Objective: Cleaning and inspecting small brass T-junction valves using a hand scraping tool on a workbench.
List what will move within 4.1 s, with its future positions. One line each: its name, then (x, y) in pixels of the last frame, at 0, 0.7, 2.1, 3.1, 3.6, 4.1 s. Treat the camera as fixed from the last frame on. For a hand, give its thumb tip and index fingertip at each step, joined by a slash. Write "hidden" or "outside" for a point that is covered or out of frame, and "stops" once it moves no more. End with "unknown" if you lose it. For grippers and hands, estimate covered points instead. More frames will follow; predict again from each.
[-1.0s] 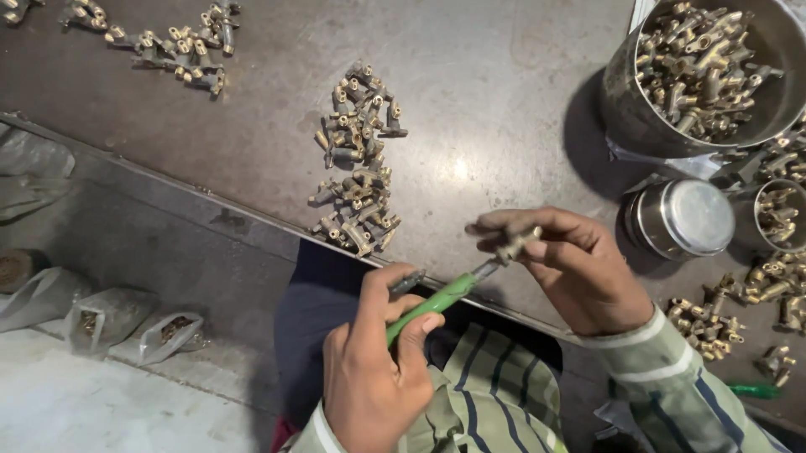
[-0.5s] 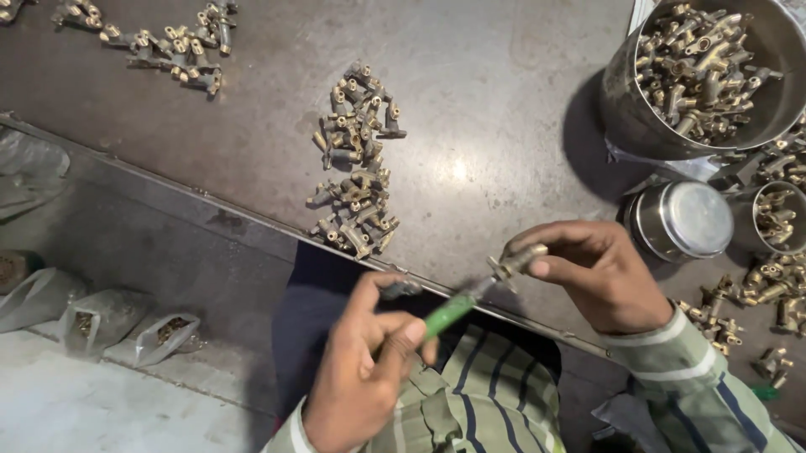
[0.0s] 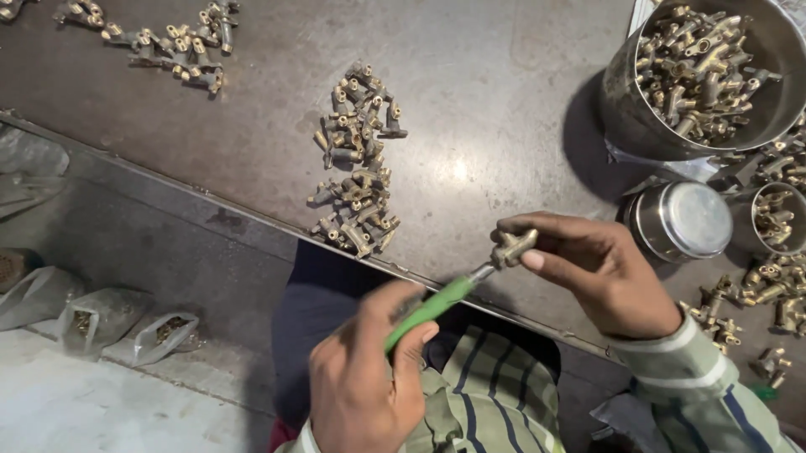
green-handled scraping tool: (435, 306) (440, 305) (403, 286) (398, 312) (465, 295) (556, 352)
brass T-junction valve: (514, 248) (534, 245) hidden hidden hidden hidden
brass T-junction valve: hidden hidden (464, 231) (439, 266) hidden hidden
left hand: (426, 324)/(406, 277) (428, 318)/(400, 263) (388, 305)/(365, 268) (384, 331)/(364, 293) (459, 324)/(417, 260) (447, 326)/(456, 249)
right hand: (529, 264)/(508, 227) (551, 252)/(535, 229) (480, 223)/(473, 215) (463, 262)/(452, 236) (479, 295)/(452, 277) (528, 309)/(504, 275)

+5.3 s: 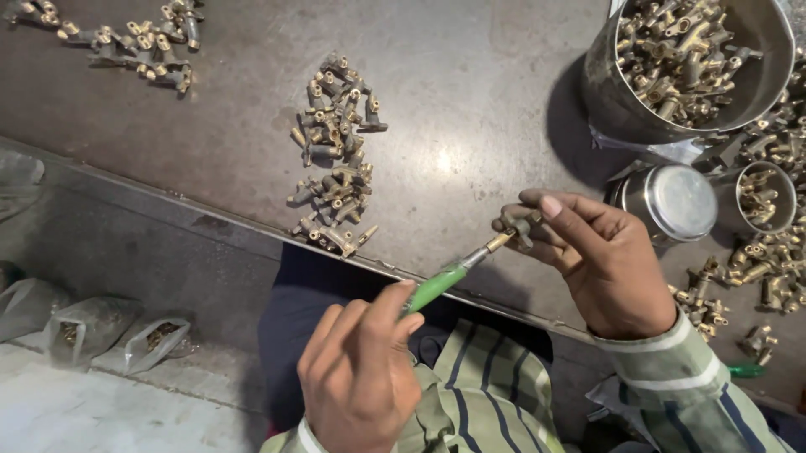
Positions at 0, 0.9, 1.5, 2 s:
green-handled scraping tool: (435, 287) (433, 291) (432, 291) (438, 306)
brass T-junction valve: (519, 225) (500, 247) (495, 249) (503, 248)
left hand: (407, 306)/(392, 274) (409, 319)/(391, 283) (402, 305)/(401, 297) (427, 313)/(408, 280)
right hand: (558, 205)/(529, 197) (531, 236)/(512, 220) (522, 239)/(500, 233) (524, 245)/(509, 232)

